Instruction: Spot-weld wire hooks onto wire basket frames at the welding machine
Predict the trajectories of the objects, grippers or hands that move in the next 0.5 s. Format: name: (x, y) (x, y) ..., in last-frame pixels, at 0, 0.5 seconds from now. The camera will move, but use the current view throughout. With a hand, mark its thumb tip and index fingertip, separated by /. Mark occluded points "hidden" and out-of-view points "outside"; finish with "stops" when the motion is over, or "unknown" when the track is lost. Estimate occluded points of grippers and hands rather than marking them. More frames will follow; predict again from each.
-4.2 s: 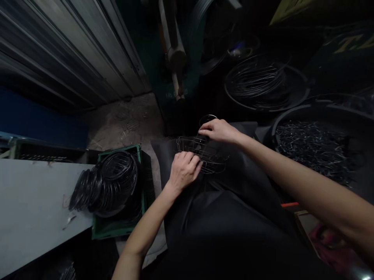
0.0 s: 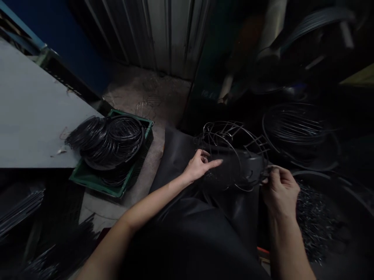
round wire basket frame: (234, 156) (223, 152)
left hand: (221, 161)/(209, 157) (211, 160)/(198, 155)
right hand: (272, 169)/(268, 169) (257, 166)/(252, 160)

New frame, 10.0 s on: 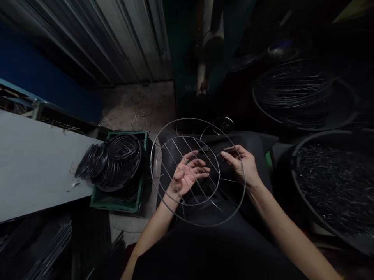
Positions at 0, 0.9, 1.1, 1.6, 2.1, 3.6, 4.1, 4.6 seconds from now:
round wire basket frame: (194, 171) (192, 167) (192, 164) (190, 162) (179, 159) (180, 156) (180, 157) (176, 160)
small wire hook: (225, 152) (221, 154) (221, 155) (220, 156) (222, 174) (212, 172) (211, 172) (207, 169)
left hand: (186, 170)/(196, 152) (178, 167)/(193, 151) (177, 164)/(193, 151) (177, 160)/(192, 149) (169, 157)/(179, 145) (183, 156)/(176, 137) (184, 157)/(174, 138) (177, 163)/(169, 142)
right hand: (221, 153)/(224, 152) (220, 156)/(225, 154) (220, 156)/(225, 154) (218, 157)/(224, 155) (218, 175)/(220, 173) (213, 177)/(212, 172) (212, 178)/(210, 174) (208, 176)/(210, 167)

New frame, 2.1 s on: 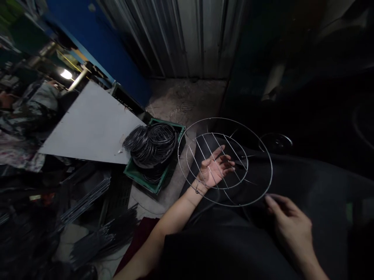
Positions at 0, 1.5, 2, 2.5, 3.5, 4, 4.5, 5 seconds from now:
round wire basket frame: (221, 162) (224, 159) (223, 160) (218, 161) (214, 159) (215, 159) (224, 137) (235, 116)
small wire hook: (268, 197) (258, 190) (257, 190) (253, 184) (249, 184) (253, 181) (275, 142) (277, 125)
left hand: (212, 156)/(224, 147) (230, 160)/(225, 138) (230, 161)/(222, 139) (221, 164)/(216, 140) (222, 160)/(213, 136) (224, 159)/(211, 135) (238, 131)/(220, 119) (246, 112)/(232, 100)
right hand: (264, 196)/(264, 195) (258, 196)/(259, 190) (257, 196)/(256, 191) (252, 192)/(256, 184) (251, 190)/(250, 186) (255, 187)/(255, 182) (277, 147)/(277, 142) (280, 125)/(279, 125)

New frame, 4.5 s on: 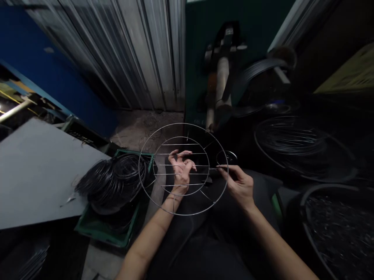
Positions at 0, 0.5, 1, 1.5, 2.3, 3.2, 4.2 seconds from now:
round wire basket frame: (183, 168) (189, 150) (198, 136) (199, 127) (196, 127) (196, 126) (194, 124)
small wire hook: (218, 167) (216, 154) (226, 142) (228, 138) (224, 133) (223, 132) (220, 128)
left hand: (192, 162)/(178, 153) (195, 146)/(184, 138) (205, 133)/(192, 125) (206, 127)/(198, 119) (203, 125)/(194, 117) (203, 124)/(194, 117) (202, 122)/(192, 115)
right hand: (219, 171)/(219, 167) (218, 154)/(218, 153) (229, 141)/(230, 142) (231, 138)/(232, 138) (225, 134)/(226, 133) (224, 132)/(226, 132) (222, 127)/(225, 128)

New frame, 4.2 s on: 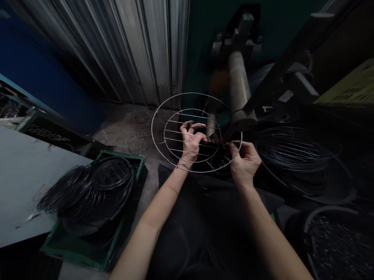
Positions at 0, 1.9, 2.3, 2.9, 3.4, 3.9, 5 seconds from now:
round wire basket frame: (195, 135) (195, 143) (199, 147) (199, 149) (201, 148) (200, 157) (195, 175)
small wire hook: (227, 144) hidden hidden hidden hidden (234, 157) (231, 175)
left hand: (204, 134)/(192, 124) (201, 139)/(191, 132) (204, 141)/(193, 134) (204, 143)/(193, 138) (207, 143)/(198, 135) (208, 150)/(200, 143) (204, 174)/(199, 162)

